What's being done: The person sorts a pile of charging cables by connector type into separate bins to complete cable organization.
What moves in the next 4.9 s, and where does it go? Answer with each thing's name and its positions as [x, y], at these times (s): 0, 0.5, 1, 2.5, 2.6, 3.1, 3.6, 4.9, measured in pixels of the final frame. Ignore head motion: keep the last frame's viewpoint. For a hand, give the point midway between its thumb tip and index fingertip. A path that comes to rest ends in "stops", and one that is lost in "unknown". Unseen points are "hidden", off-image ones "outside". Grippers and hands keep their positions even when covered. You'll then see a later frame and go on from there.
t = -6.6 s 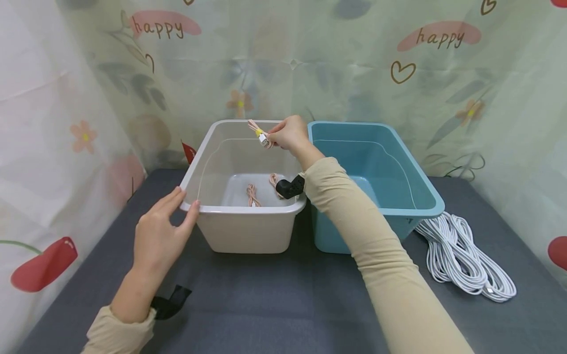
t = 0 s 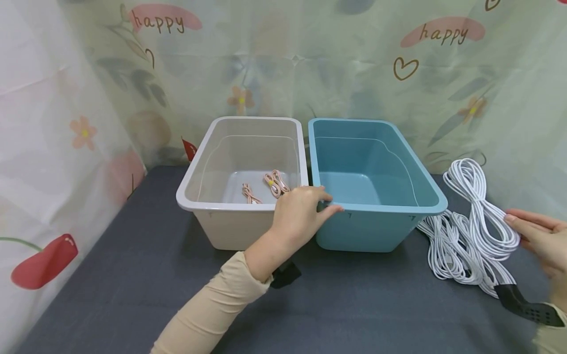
coiled white cable: [479, 206] [472, 188] [460, 162] [390, 138] [388, 138] [380, 145] [377, 150] [368, 190]

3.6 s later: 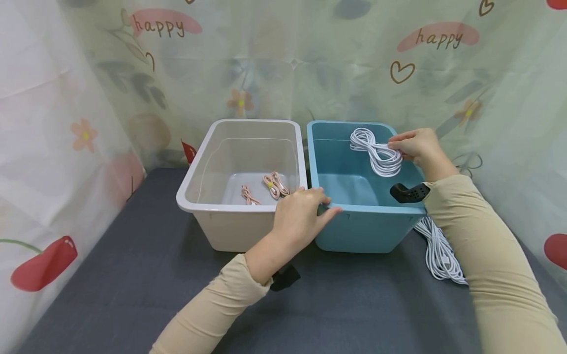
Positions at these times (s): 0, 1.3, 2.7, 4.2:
coiled white cable: [375, 151] [366, 191] stops
right hand: [384, 144] [407, 142] [440, 224] [440, 245]

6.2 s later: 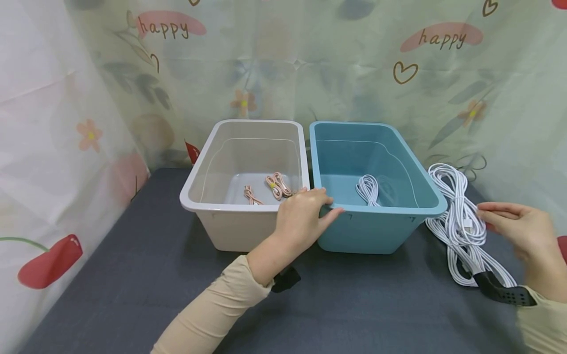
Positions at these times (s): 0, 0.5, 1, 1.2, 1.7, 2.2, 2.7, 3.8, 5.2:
coiled white cable: hidden hidden [461, 168] [457, 163] [443, 151] [422, 142] [396, 139] [367, 146] [352, 187]

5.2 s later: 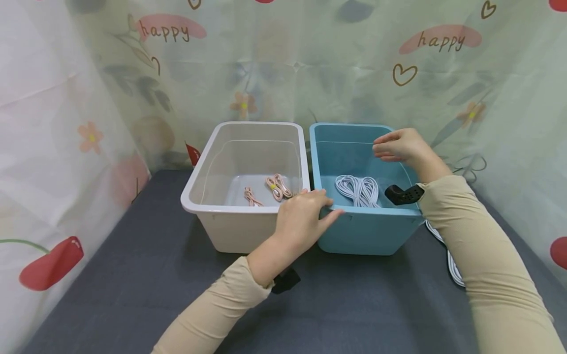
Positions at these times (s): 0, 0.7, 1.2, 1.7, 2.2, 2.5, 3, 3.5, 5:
right hand: [369, 147] [389, 144] [416, 162] [438, 182] [450, 205] [447, 221] [456, 243] [459, 248] [466, 254]

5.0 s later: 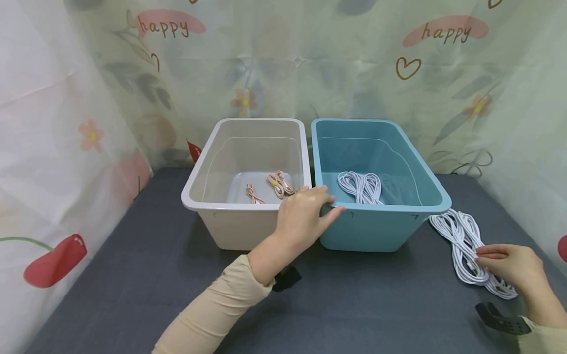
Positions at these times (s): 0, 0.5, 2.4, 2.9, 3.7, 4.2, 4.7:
coiled white cable: [462, 243] [462, 240] hidden hidden [442, 146] [407, 138] [382, 136]

